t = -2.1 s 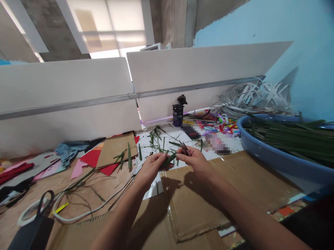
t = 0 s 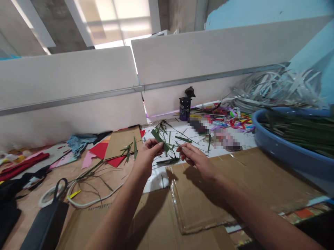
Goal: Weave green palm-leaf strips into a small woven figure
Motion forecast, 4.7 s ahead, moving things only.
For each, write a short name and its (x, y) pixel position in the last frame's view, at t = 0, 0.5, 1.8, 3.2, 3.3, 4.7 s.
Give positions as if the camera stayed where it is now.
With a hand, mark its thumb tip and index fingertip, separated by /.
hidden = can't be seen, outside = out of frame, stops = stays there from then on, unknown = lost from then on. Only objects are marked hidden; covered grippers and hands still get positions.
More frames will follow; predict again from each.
short green palm-leaf piece: (160, 140) (164, 142) (165, 144) (166, 144) (166, 145) (171, 148)
left hand: (166, 143)/(160, 144) (170, 145)/(165, 146) (172, 146)/(166, 148) (173, 148)/(167, 150) (173, 148)/(168, 151) (176, 146)/(169, 152)
right hand: (181, 147)/(179, 153) (177, 151)/(180, 158) stops

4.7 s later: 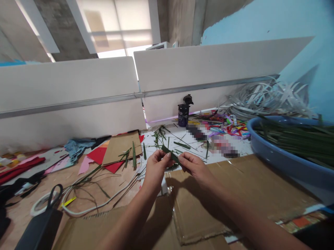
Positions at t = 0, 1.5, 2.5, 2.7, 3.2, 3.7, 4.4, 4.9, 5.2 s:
short green palm-leaf piece: (170, 154) (173, 157) (179, 162) (180, 162) (176, 156) (178, 155) (186, 155) (192, 155) (192, 155)
left hand: (175, 152)/(168, 158) (179, 155)/(170, 157) (181, 157)/(174, 160) (181, 158)/(174, 160) (171, 151)/(164, 149) (183, 158)/(173, 154) (186, 163)/(187, 167) (169, 159)/(169, 162) (169, 169)/(164, 167)
right hand: (177, 156)/(181, 165) (177, 156)/(179, 164) (177, 157)/(180, 164) (177, 156)/(180, 164) (186, 153)/(184, 146) (186, 152)/(187, 152) (192, 157)/(190, 151) (195, 153)/(193, 151) (194, 153)/(193, 150)

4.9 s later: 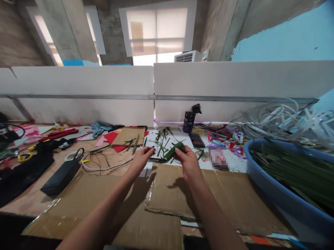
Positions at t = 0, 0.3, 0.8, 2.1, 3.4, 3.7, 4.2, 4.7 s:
short green palm-leaf piece: (174, 151) (174, 151) (170, 158) (166, 152) (174, 151) (170, 145) (169, 145) (170, 150)
small pink-handled snips: (177, 162) (177, 162) (177, 162) (177, 162) (177, 162) (180, 159) (182, 147) (174, 148)
left hand: (156, 149)/(158, 153) (157, 160)/(154, 157) (169, 149)/(168, 149) (162, 152)/(162, 151) (170, 152)/(168, 152) (167, 142)/(165, 143) (169, 146)/(167, 146) (174, 149)/(171, 151)
right hand: (175, 149)/(177, 148) (175, 149)/(177, 148) (168, 153)/(168, 152) (170, 157)/(171, 153) (178, 145)/(178, 146) (185, 162)/(182, 161) (186, 152)/(185, 153) (178, 146)/(176, 152)

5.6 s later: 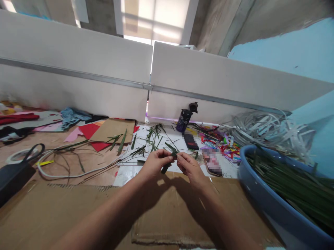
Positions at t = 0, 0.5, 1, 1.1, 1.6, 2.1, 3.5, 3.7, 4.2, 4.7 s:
short green palm-leaf piece: (170, 158) (168, 156) (166, 156) (166, 155) (168, 154) (170, 163) (173, 166) (173, 163) (172, 181) (175, 167)
small pink-handled snips: (178, 159) (184, 166) hidden hidden hidden hidden hidden hidden hidden hidden
woven palm-leaf figure with long stem: hidden hidden hidden hidden hidden hidden hidden (165, 174) (170, 205) (161, 185)
left hand: (178, 159)/(171, 158) (172, 153)/(168, 153) (167, 151)/(161, 153) (167, 151)/(161, 153) (165, 153)/(160, 150) (171, 169)/(165, 169) (146, 160)/(151, 160) (154, 175)/(159, 171) (172, 180)/(173, 167) (160, 166)/(158, 158)
right hand: (176, 154)/(178, 163) (180, 154)/(179, 158) (169, 159)/(172, 158) (170, 159)/(173, 159) (174, 160)/(174, 162) (172, 161)/(175, 161) (172, 169)/(174, 164) (172, 168)/(174, 161) (174, 185)/(166, 171) (172, 174)/(173, 169)

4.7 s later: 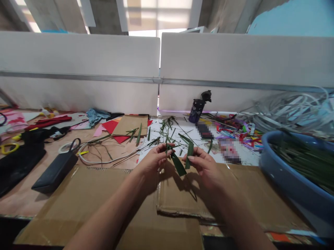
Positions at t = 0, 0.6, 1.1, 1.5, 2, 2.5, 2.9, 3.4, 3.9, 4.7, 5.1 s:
short green palm-leaf piece: (189, 152) (182, 154) (183, 159) (187, 161) (189, 161) (188, 161) (188, 158) (188, 158) (178, 130) (177, 132) (182, 133)
small pink-handled snips: hidden hidden (202, 152) (202, 152) (202, 152) (202, 152) (202, 152) (198, 151) (195, 150) (191, 144) (192, 144)
woven palm-leaf figure with long stem: (178, 165) (182, 162) (184, 163) (185, 163) (185, 162) (185, 162) (182, 163) (184, 169) stops
left hand: (175, 151)/(173, 145) (177, 155)/(176, 149) (178, 157)/(177, 152) (178, 156)/(176, 152) (179, 157)/(177, 151) (180, 156)/(177, 152) (176, 154)/(173, 148) (179, 157)/(182, 160) (182, 136)/(177, 138) (184, 136)/(177, 138) (188, 138)/(181, 139)
right hand: (187, 158)/(188, 154) (184, 155)/(189, 161) (186, 156)/(186, 155) (183, 162)/(181, 159) (186, 158)/(184, 159) (186, 159)/(183, 160) (187, 157)/(185, 158) (182, 160)/(183, 160) (203, 153)/(197, 150) (195, 142)/(187, 145) (192, 142)/(189, 151)

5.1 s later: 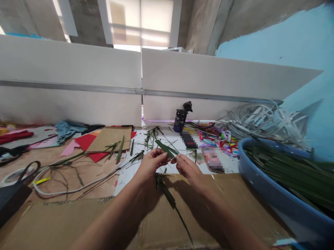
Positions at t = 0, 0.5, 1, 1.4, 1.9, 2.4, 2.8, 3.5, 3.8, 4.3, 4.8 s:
short green palm-leaf piece: (166, 149) (167, 150) (169, 153) (171, 154) (172, 157) (174, 159) (176, 161) (173, 158) (175, 156) (181, 159) (181, 160)
left hand: (172, 153)/(165, 155) (173, 155)/(167, 156) (177, 158)/(170, 159) (179, 160)/(172, 161) (176, 157)/(169, 160) (180, 160)/(172, 164) (183, 162)/(174, 166) (173, 154)/(166, 158) (176, 155)/(170, 160) (181, 165)/(178, 164) (178, 161)/(176, 165)
right hand: (177, 157)/(174, 167) (176, 157)/(178, 168) (175, 156)/(180, 168) (176, 156)/(180, 168) (175, 157)/(177, 168) (175, 157)/(178, 167) (176, 156)/(178, 166) (174, 162)/(173, 158) (177, 160)/(177, 159) (183, 156)/(185, 157) (184, 155)/(187, 155)

